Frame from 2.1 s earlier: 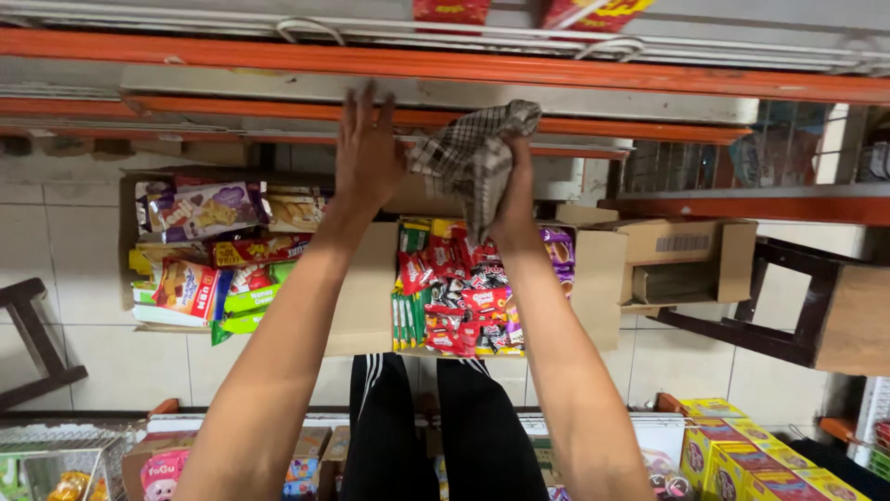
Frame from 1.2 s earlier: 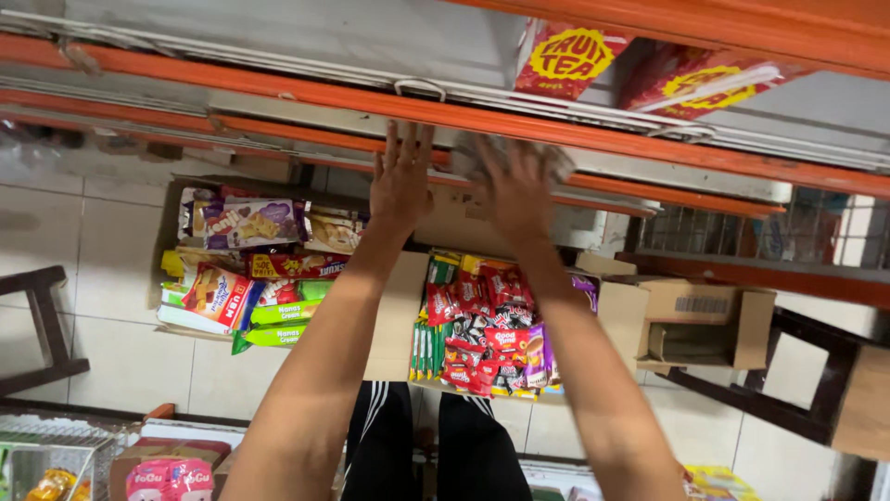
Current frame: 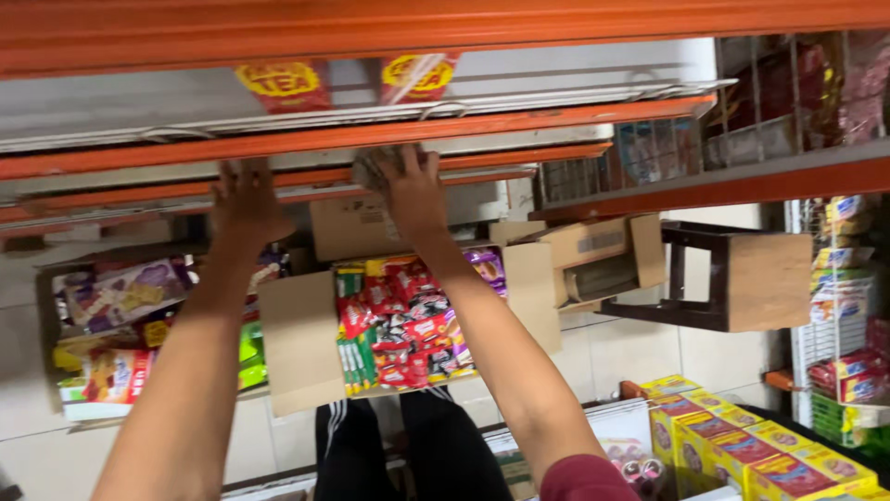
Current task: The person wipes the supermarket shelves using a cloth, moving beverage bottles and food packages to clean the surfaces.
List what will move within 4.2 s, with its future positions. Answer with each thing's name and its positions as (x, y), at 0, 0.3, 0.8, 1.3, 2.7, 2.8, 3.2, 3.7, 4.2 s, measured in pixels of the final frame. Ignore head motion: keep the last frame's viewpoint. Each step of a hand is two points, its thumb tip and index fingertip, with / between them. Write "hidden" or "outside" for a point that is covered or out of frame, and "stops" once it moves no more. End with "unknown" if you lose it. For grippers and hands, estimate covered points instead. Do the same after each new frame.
checkered cloth: (387, 168) (589, 158) (565, 149) (565, 161) (511, 162) (437, 172) (544, 156) (359, 178) (552, 156)
right hand: (389, 186)/(376, 156) (570, 160)/(574, 132) (534, 165)/(556, 134) (541, 151)/(560, 133) (481, 150)/(486, 150) (419, 173)/(424, 148) (523, 159)/(523, 141) (351, 188)/(346, 160) (538, 163)/(547, 141)

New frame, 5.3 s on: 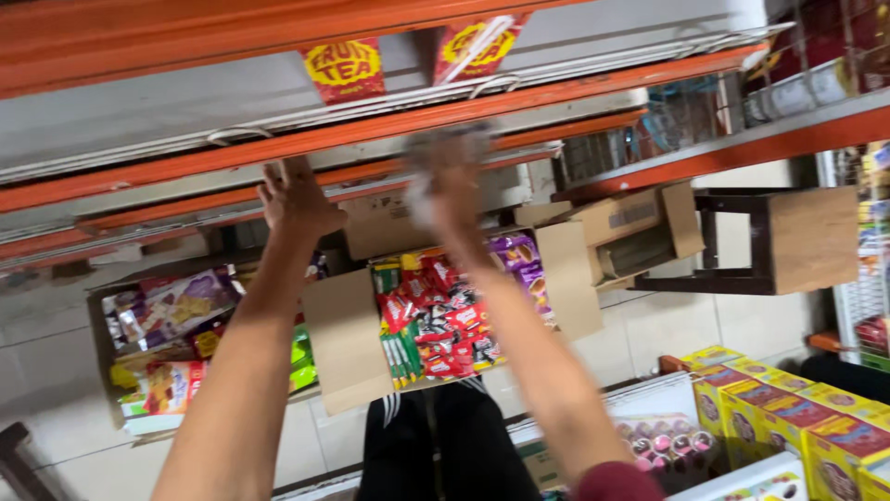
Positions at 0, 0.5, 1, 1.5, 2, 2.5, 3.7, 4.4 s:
checkered cloth: (445, 156) (500, 144) (535, 140) (657, 116) (594, 130) (496, 143) (479, 154) (542, 145)
right hand: (428, 177)/(420, 158) (495, 153)/(491, 133) (508, 139)/(520, 121) (649, 126)/(643, 93) (592, 146)/(585, 114) (475, 151)/(477, 121) (475, 153)/(471, 125) (513, 158)/(527, 126)

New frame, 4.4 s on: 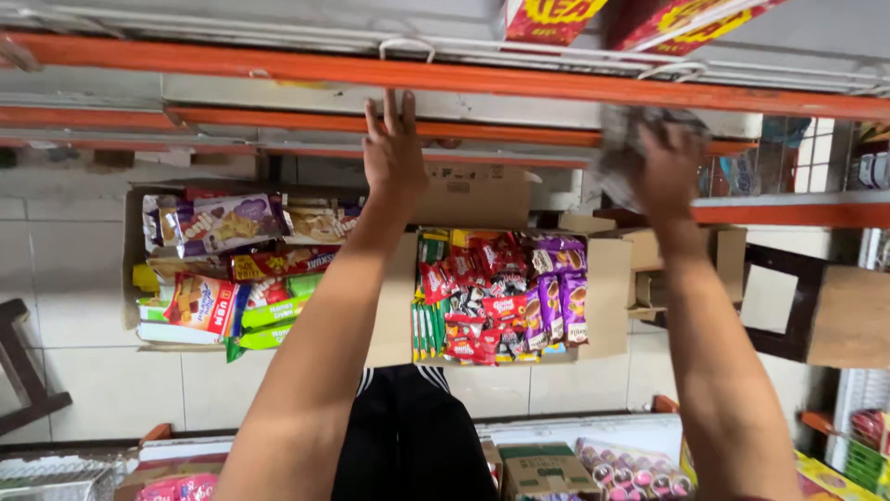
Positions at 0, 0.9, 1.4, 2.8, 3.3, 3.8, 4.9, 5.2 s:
checkered cloth: (648, 146) (645, 141) (464, 123) (430, 125) (380, 124) (209, 104) (467, 127) (457, 237)
left hand: (418, 167)/(404, 91) (417, 172)/(402, 93) (425, 176)/(397, 97) (391, 195)/(386, 156) (225, 162)/(257, 141) (164, 145)/(159, 110) (201, 207)/(208, 184) (347, 263)/(324, 206)
right hand: (613, 152)/(638, 123) (627, 154)/(631, 123) (445, 159)/(453, 129) (410, 150)/(398, 112) (387, 140)/(370, 111) (195, 151)/(182, 93) (471, 137)/(467, 111) (492, 232)/(479, 214)

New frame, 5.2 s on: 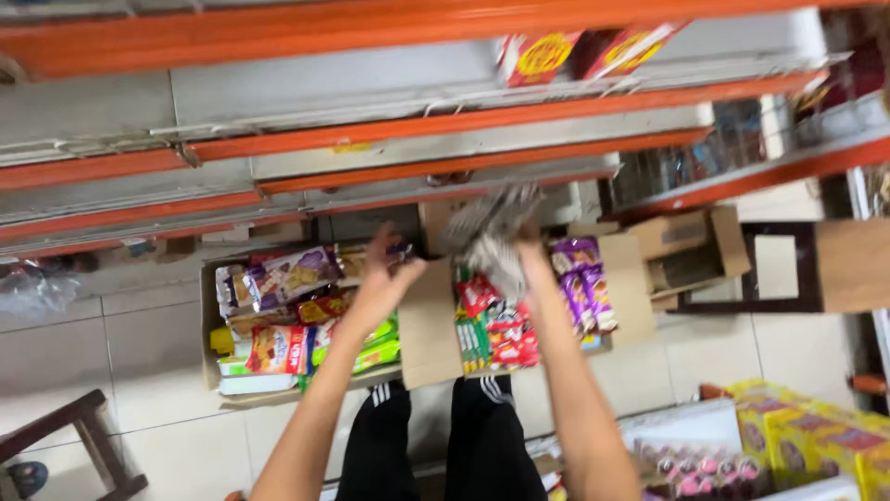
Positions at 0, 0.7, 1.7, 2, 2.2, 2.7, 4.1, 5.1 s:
checkered cloth: (492, 237) (604, 320) (510, 312) (496, 277) (560, 294) (686, 141) (691, 125) (628, 130)
left hand: (413, 266)/(388, 227) (584, 384)/(587, 306) (495, 323)/(452, 294) (502, 320)/(493, 289) (589, 340)/(585, 303) (549, 180)/(551, 139) (545, 192)/(543, 136) (547, 191)/(545, 135)
right hand: (520, 227)/(506, 217) (666, 286)/(593, 287) (527, 311)/(505, 303) (547, 296)/(545, 281) (604, 283)/(562, 283) (660, 165)/(673, 150) (647, 146)/(663, 117) (606, 154)/(605, 141)

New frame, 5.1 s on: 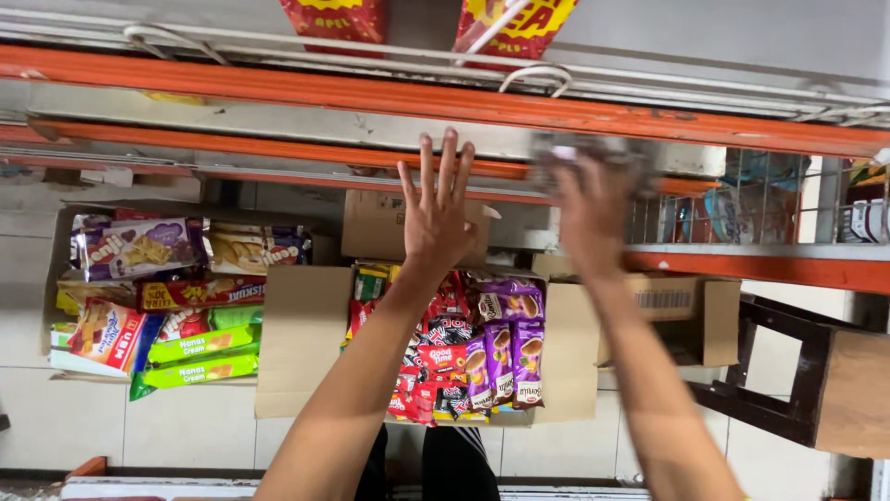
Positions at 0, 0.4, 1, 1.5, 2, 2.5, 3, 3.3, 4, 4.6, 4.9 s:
checkered cloth: (594, 164) (658, 177) (533, 162) (572, 171) (647, 176) (493, 255) (498, 200) (591, 201) (526, 204) (459, 202) (316, 180)
left hand: (466, 223)/(467, 145) (467, 229)/(466, 149) (475, 226)/(462, 150) (472, 224)/(462, 149) (462, 225)/(465, 150) (449, 262)/(464, 250) (431, 248)/(427, 212) (423, 245)/(412, 211) (342, 239)/(334, 213) (243, 206)/(233, 173) (192, 186)/(189, 154)
right hand: (559, 191)/(558, 172) (609, 193)/(627, 176) (517, 189)/(513, 157) (544, 183)/(536, 160) (595, 198)/(602, 177) (505, 252)/(508, 244) (522, 186)/(525, 183) (568, 190)/(574, 181) (520, 191)/(523, 182) (463, 195)/(470, 184) (359, 170)/(366, 159)

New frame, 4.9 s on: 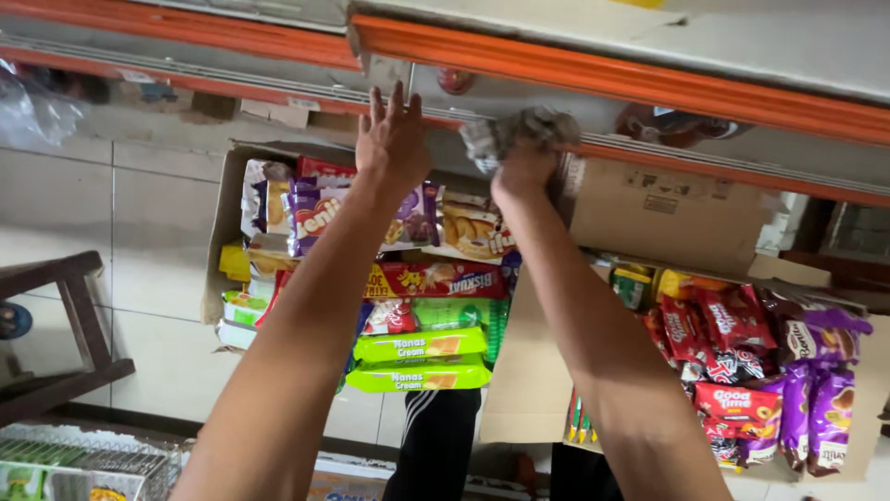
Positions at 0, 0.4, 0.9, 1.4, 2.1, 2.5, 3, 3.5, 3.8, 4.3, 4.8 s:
checkered cloth: (519, 138) (588, 144) (537, 153) (531, 349) hidden hidden hidden hidden hidden hidden hidden
left hand: (417, 140)/(415, 94) (393, 160)/(408, 102) (406, 141)/(415, 97) (503, 424)/(514, 363) unknown
right hand: (586, 130)/(594, 115) (620, 125)/(624, 110) (557, 140)/(555, 123) (597, 346)/(548, 317) unknown

